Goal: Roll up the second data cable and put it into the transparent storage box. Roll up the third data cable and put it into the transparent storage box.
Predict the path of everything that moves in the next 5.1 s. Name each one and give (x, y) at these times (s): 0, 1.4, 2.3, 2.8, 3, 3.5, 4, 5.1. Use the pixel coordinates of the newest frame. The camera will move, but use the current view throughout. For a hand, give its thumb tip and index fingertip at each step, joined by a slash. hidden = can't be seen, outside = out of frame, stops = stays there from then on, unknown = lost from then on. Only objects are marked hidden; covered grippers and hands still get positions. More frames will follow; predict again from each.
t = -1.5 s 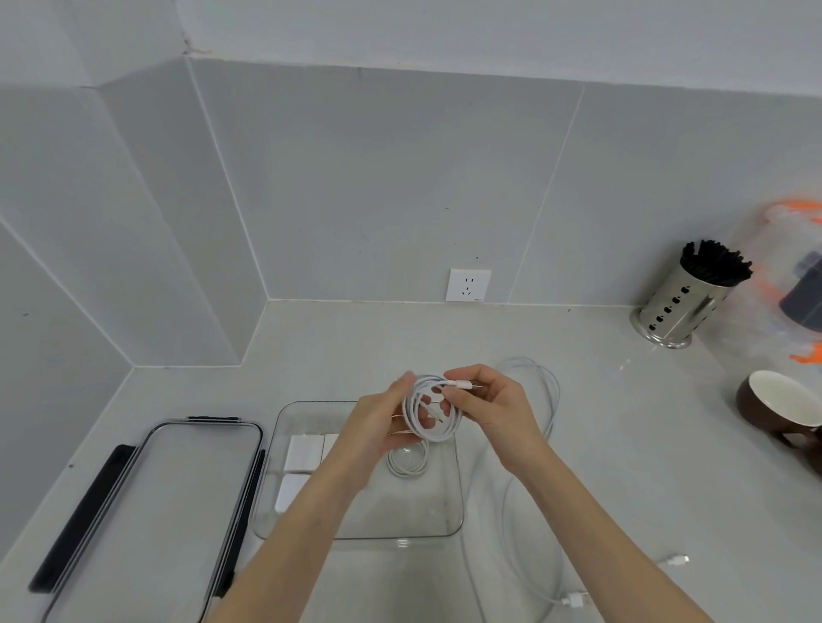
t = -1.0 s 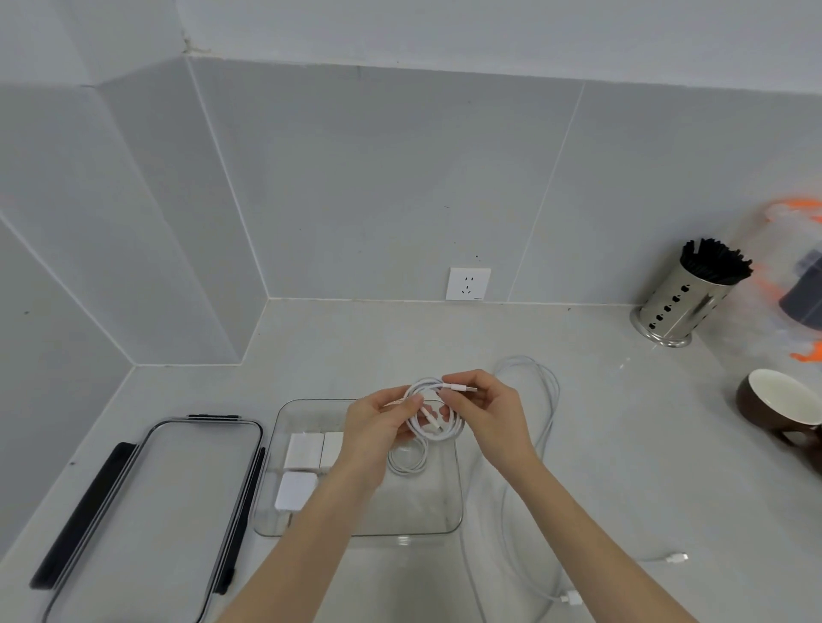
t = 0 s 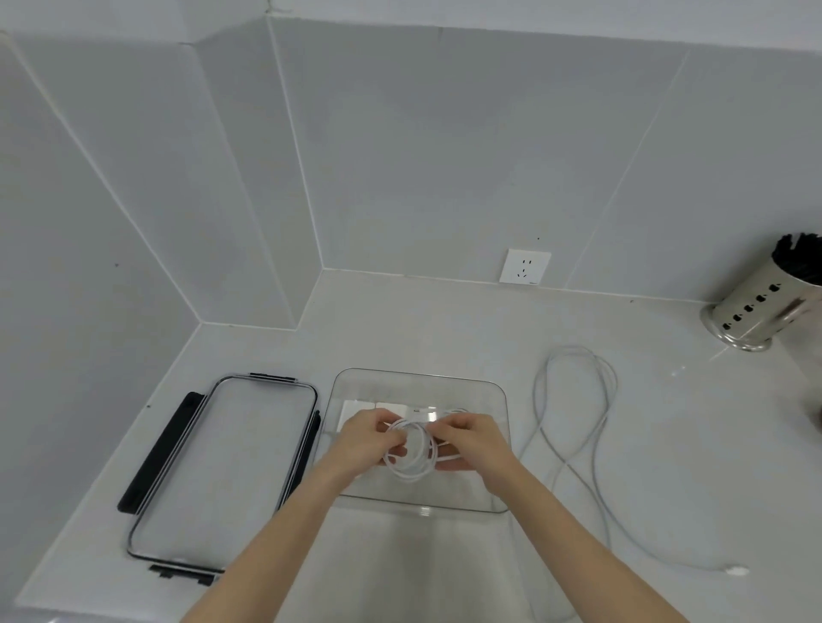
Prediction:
white data cable: (411, 450) (388, 474) (398, 475) stops
long white USB cable: (572, 456) (572, 456) (572, 456) (578, 459) (588, 462) (572, 420) (507, 366) (434, 337)
left hand: (403, 434)/(407, 428) (379, 438)/(385, 433) (613, 565)/(607, 544) (620, 535)/(610, 530) (621, 451)/(620, 455) (511, 268)/(536, 278) (492, 271)/(496, 301) (427, 279)/(464, 278)
right hand: (427, 427)/(425, 435) (436, 455)/(422, 448) (652, 547)/(644, 530) (646, 526)/(643, 525) (623, 506)/(619, 505) (641, 483)/(631, 493) (536, 336)/(527, 304) (461, 392)/(446, 353)

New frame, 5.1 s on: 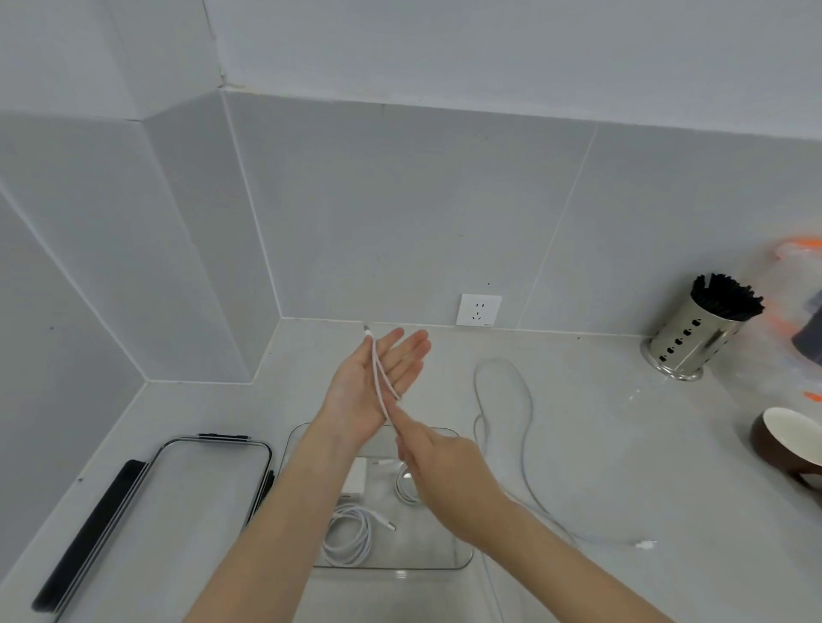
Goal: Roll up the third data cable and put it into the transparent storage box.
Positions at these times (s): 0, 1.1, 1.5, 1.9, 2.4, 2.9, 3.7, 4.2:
long white USB cable: (387, 388) (391, 389) (423, 421) (409, 415) (386, 366) (417, 424) (415, 390) (421, 412)
left hand: (375, 334)/(412, 331) (383, 349)/(420, 351) (430, 394)/(471, 424) (405, 382)/(428, 400) (386, 322)/(433, 323) (414, 390)/(445, 414) (424, 352)/(473, 375) (420, 378)/(452, 397)
right hand: (412, 444)/(397, 405) (415, 468)/(404, 431) (427, 440)/(470, 444) (421, 387)/(415, 399) (426, 436)/(421, 444) (425, 383)/(444, 412) (425, 448)/(459, 470) (427, 375)/(440, 396)

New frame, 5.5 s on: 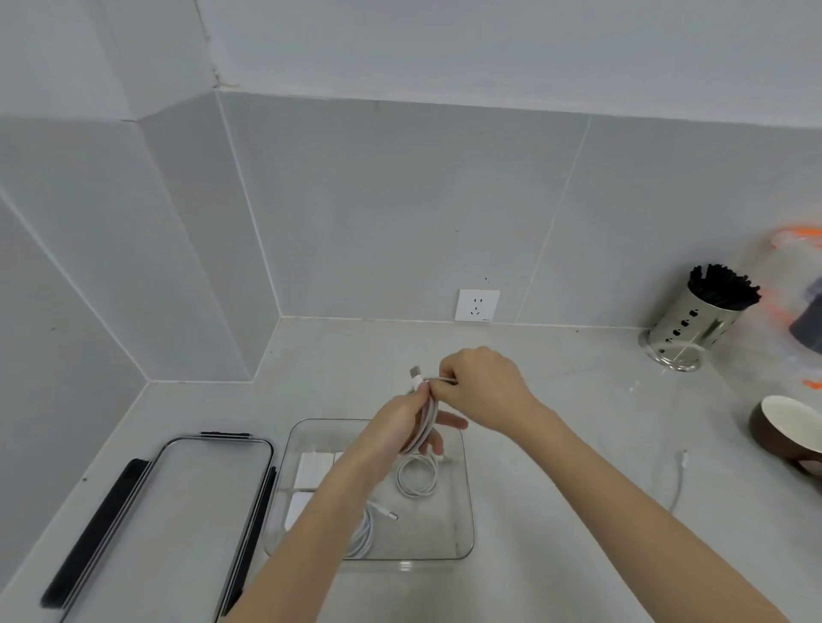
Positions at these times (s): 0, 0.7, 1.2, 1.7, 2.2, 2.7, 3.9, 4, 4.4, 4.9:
long white USB cable: (423, 417) (407, 357) (428, 429) (400, 363) (441, 415) (419, 409) (426, 408) (429, 414) (419, 437) (427, 431)
left hand: (426, 381)/(455, 406) (399, 313)/(443, 317) (433, 393)/(461, 428) (381, 333)/(421, 338) (454, 368)/(507, 406) (413, 378)/(433, 401) (425, 377)/(441, 423) (427, 379)/(436, 427) (424, 397)/(411, 442) (419, 394)/(423, 415)
right hand: (432, 377)/(461, 391) (418, 431)/(424, 457) (453, 401)/(455, 400) (408, 388)/(395, 378) (445, 418)/(451, 422) (425, 375)/(430, 386) (444, 382)/(419, 387) (437, 396)/(409, 395) (424, 445)/(420, 433) (430, 414)/(451, 431)

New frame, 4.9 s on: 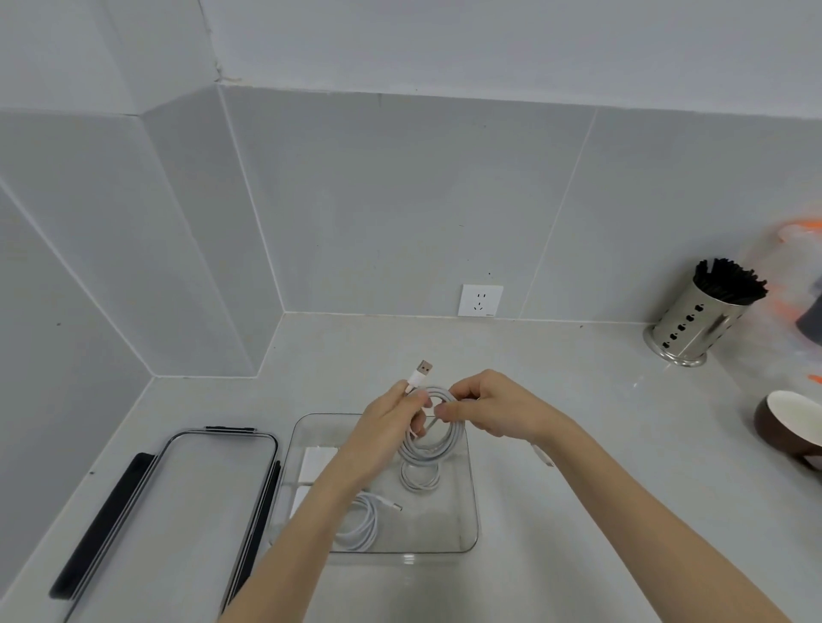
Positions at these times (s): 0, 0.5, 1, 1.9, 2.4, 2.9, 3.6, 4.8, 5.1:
long white USB cable: (432, 425) (434, 416) (406, 410) (423, 411) (447, 426) (468, 450) (431, 425) (480, 475) (485, 484)
left hand: (423, 388)/(428, 410) (422, 390)/(419, 408) (386, 387)/(391, 408) (401, 385)/(401, 412) (430, 397)/(430, 419) (454, 421)/(452, 446) (414, 402)/(420, 423) (476, 434)/(476, 458) (479, 441)/(478, 465)
right hand: (434, 409)/(455, 426) (439, 406)/(447, 407) (474, 359)/(460, 380) (428, 385)/(429, 378) (446, 399)/(427, 401) (491, 342)/(495, 328) (467, 387)/(455, 388) (437, 441)/(440, 450) (412, 414)/(411, 426)

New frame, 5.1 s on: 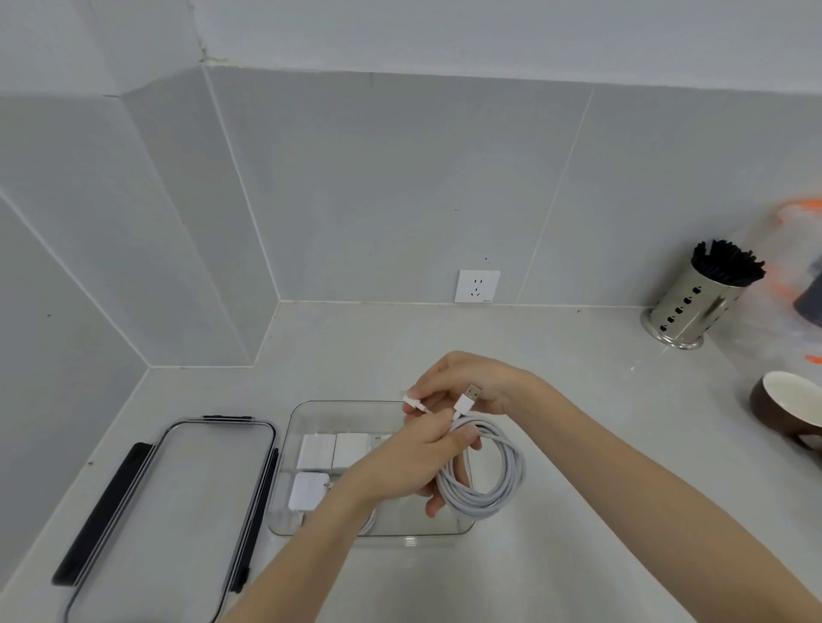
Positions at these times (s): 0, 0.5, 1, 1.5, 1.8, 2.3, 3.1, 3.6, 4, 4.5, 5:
long white USB cable: (480, 466) (457, 450) (424, 428) (417, 437) (419, 435) (417, 436) (420, 447) (415, 438) (420, 488) (414, 505) (418, 504)
left hand: (474, 425)/(474, 448) (455, 413)/(456, 434) (404, 397)/(406, 402) (392, 415)/(400, 402) (391, 410)/(394, 403) (401, 430)/(397, 431) (416, 436)/(414, 427) (399, 417)/(401, 413) (399, 482)/(405, 471) (395, 477)/(406, 473) (381, 477)/(386, 465)
right hand: (407, 399)/(407, 411) (424, 344)/(412, 405) (428, 417)/(418, 401) (423, 417)/(411, 417) (425, 415)/(415, 418) (423, 405)/(410, 408) (427, 431)/(419, 424) (426, 425)/(424, 410) (437, 466)/(435, 463) (446, 479)/(435, 470) (442, 471)/(439, 484)

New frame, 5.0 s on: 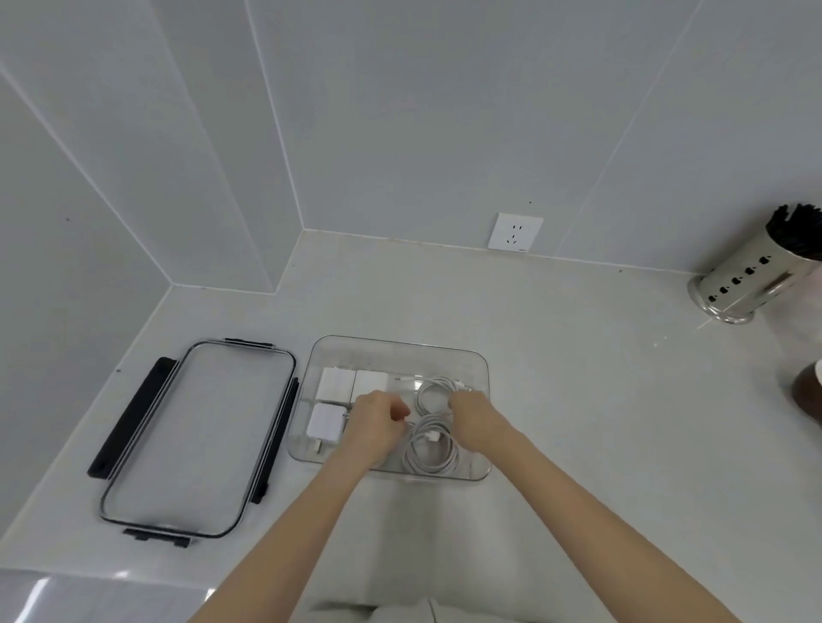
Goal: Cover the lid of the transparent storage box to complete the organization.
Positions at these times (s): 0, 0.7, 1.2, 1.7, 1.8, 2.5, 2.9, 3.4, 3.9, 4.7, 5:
clear lid with black latches: (202, 437) (202, 437) (211, 439) (116, 322) (137, 301) (409, 373) (404, 400) (398, 399) stops
left hand: (399, 417)/(404, 406) (158, 393)/(154, 381) (142, 405)/(148, 424) (68, 287)/(72, 314) (99, 286)/(107, 317) (308, 337)/(285, 325) (298, 364)/(305, 392) (301, 366)/(288, 395) (301, 374)/(287, 402) (296, 374)/(296, 371) (339, 384)/(318, 360)
right hand: (461, 418)/(456, 430) (265, 370)/(261, 356) (289, 373)/(302, 364) (298, 264)/(281, 298) (320, 253)/(300, 297) (508, 356)/(493, 337) (483, 384)/(494, 373) (488, 385)/(499, 370) (487, 392)/(500, 375) (496, 397)/(484, 416) (479, 375)/(487, 353)

